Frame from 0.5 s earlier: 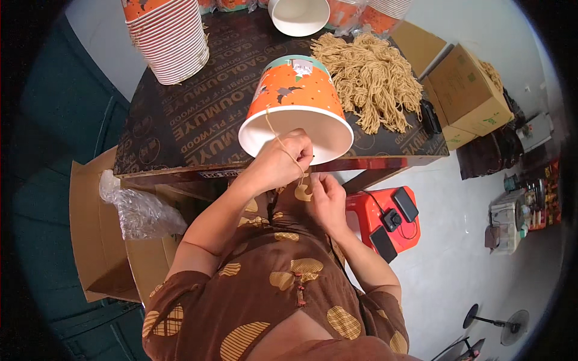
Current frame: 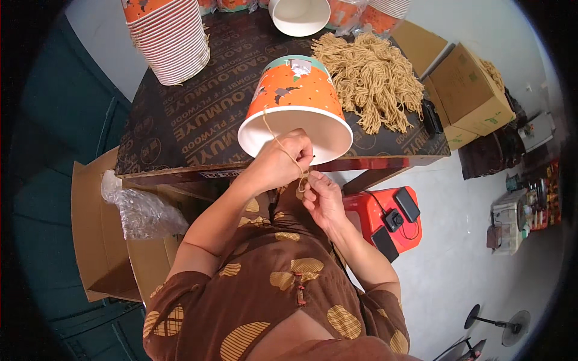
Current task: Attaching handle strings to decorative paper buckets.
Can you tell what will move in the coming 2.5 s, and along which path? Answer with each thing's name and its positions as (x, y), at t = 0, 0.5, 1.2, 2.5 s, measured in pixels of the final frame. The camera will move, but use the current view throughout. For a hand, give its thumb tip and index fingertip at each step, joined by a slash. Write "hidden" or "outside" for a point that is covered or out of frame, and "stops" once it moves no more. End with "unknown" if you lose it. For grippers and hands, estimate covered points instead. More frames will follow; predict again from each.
right hand: (310, 176)/(308, 175) (316, 189)/(320, 180) (318, 197)/(318, 187) (316, 179)/(316, 177)

